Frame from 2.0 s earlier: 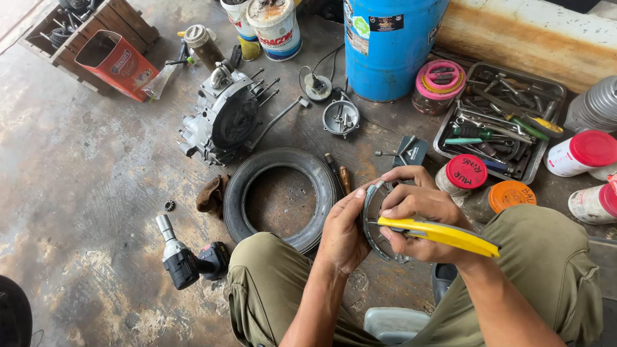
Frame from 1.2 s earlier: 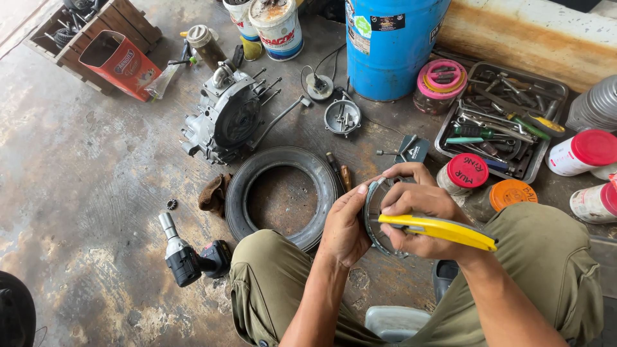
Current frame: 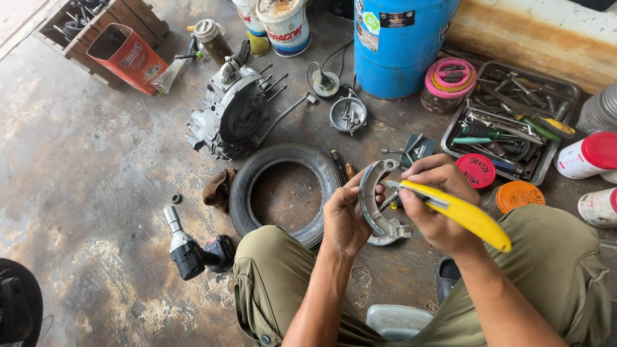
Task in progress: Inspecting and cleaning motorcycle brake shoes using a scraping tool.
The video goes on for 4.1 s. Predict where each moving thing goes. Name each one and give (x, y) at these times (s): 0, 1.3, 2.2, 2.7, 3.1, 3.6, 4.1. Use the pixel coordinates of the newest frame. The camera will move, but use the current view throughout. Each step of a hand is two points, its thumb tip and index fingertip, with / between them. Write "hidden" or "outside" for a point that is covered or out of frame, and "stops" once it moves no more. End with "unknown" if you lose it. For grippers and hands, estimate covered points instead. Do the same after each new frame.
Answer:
yellow utility knife: (455, 210) (426, 223) (430, 222) (429, 226) (430, 221) (425, 211) (416, 223)
left hand: (357, 187)/(372, 166) (364, 190)/(384, 172) stops
right hand: (398, 191)/(410, 184) (375, 212)/(384, 203) (376, 215)/(385, 207) (373, 222)/(382, 215) (374, 221)/(383, 212) (377, 228)/(373, 213) (363, 226)/(365, 217)

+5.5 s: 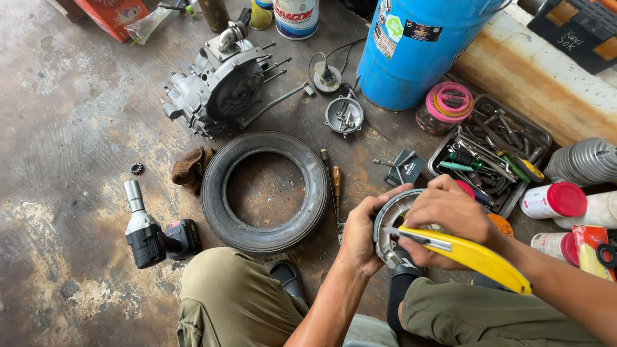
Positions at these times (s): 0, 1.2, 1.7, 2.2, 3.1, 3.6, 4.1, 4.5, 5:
yellow utility knife: (465, 254) (457, 271) (455, 258) (460, 255) (459, 268) (462, 264) (461, 264) (469, 245) (471, 244)
curved metal brake shoe: (383, 222) (382, 219) (383, 218) (387, 217) (388, 217) (389, 214) stops
right hand: (400, 240)/(405, 231) (401, 245)/(396, 246) (408, 246)/(393, 229) (409, 236)/(401, 220) (405, 239)/(399, 233) (409, 240)/(403, 225) (407, 237)/(404, 222) (420, 216)/(417, 204) (421, 213)/(419, 201)

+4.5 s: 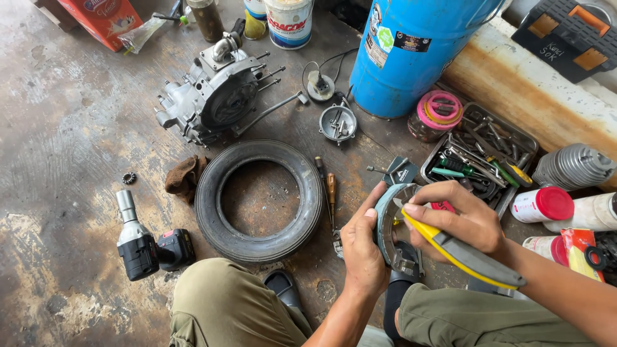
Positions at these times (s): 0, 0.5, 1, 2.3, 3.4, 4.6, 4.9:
yellow utility knife: (459, 253) (461, 252) (469, 229) (480, 213) (506, 201) (491, 233) (494, 236)
curved metal brake shoe: (383, 220) (382, 218) (385, 225) (403, 242) (400, 193) stops
left hand: (371, 214)/(385, 188) (369, 214)/(382, 186) (370, 215)/(389, 187) (397, 216)/(413, 207) (373, 218)/(375, 208) (373, 223)/(385, 179) (366, 225)/(383, 179)
right hand: (411, 224)/(408, 213) (412, 221)/(410, 209) (408, 217)/(413, 203) (420, 197)/(429, 177) (439, 202)/(444, 186) (435, 205)/(440, 195) (434, 209)/(440, 196)

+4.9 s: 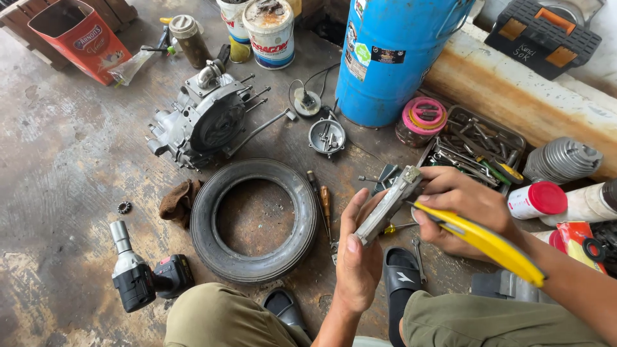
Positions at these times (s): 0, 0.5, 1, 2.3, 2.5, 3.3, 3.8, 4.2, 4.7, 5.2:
yellow utility knife: (479, 239) (467, 259) (469, 252) (461, 256) (453, 262) (449, 256) (447, 266) (447, 261) (447, 262) (489, 211)
curved metal brake shoe: (387, 205) (388, 209) (389, 210) (389, 210) (388, 208) (389, 206) (387, 210) (387, 208) (389, 206) (399, 214)
left hand: (352, 238)/(368, 190) (348, 240)/(374, 189) (353, 240)/(377, 193) (352, 244)/(385, 196) (352, 241)/(382, 195) (355, 238)/(380, 193) (348, 237)/(378, 192) (345, 236)/(375, 190) (347, 234)/(379, 190) (331, 212)/(382, 203)
right hand: (420, 216)/(424, 203) (406, 230)/(411, 224) (406, 232)/(410, 222) (402, 234)/(403, 221) (392, 242)/(395, 229) (392, 254)/(388, 234) (387, 258)/(395, 246) (387, 252)/(394, 239) (388, 258)/(392, 240) (440, 182)/(431, 160)

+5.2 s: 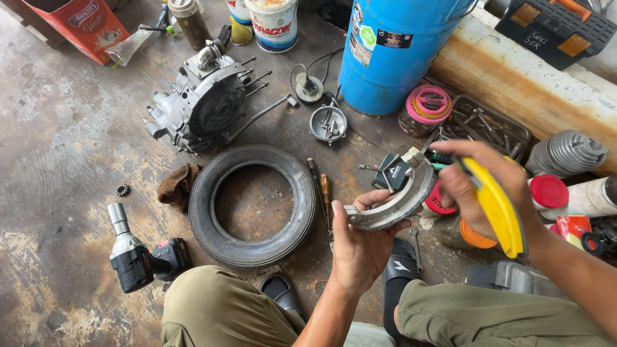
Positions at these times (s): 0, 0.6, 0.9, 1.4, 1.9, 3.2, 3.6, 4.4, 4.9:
yellow utility knife: (496, 204) (486, 211) (494, 205) (495, 202) (496, 199) (454, 243) (440, 254) (434, 230) (434, 234)
curved metal brake shoe: (402, 205) (403, 196) (406, 193) (404, 196) (404, 194) (363, 227) (365, 230) stops
left hand: (333, 201)/(386, 193) (365, 199)/(365, 171) (391, 213)/(380, 178) (397, 216)/(380, 185) (385, 212)/(377, 186) (352, 204)/(385, 185) (358, 205)/(392, 188) stops
right hand: (446, 173)/(438, 150) (435, 184)/(441, 164) (441, 175)/(444, 162) (439, 174)/(440, 163) (439, 175)/(437, 165) (404, 269)/(399, 249) (396, 277)/(387, 261) (394, 264)/(391, 249) (394, 269)/(389, 256)

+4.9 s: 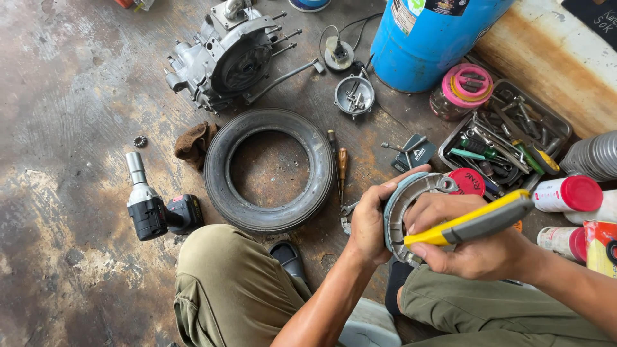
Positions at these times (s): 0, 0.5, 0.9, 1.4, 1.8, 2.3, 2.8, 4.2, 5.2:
yellow utility knife: (470, 223) (475, 233) (481, 237) (477, 255) (483, 248) (516, 228) (534, 191) (494, 162) (482, 183)
curved metal brake shoe: (394, 209) (393, 209) (395, 210) (395, 211) (394, 210) (392, 204) (392, 206) (402, 218) (396, 226)
left hand: (389, 187)/(427, 169) (388, 188)/(424, 169) (389, 188)/(426, 167) (387, 190)/(425, 168) (387, 188)/(422, 167) (385, 182)/(421, 171) (387, 178)/(423, 169) (391, 183)/(419, 174) (398, 187)/(426, 184)
right hand: (420, 255)/(416, 240) (414, 245)/(415, 231) (416, 235)/(417, 222) (420, 233)/(417, 219) (427, 228)/(423, 212) (460, 203)/(463, 187) (462, 196)/(477, 176) (443, 181)/(450, 171) (430, 208)/(439, 192)

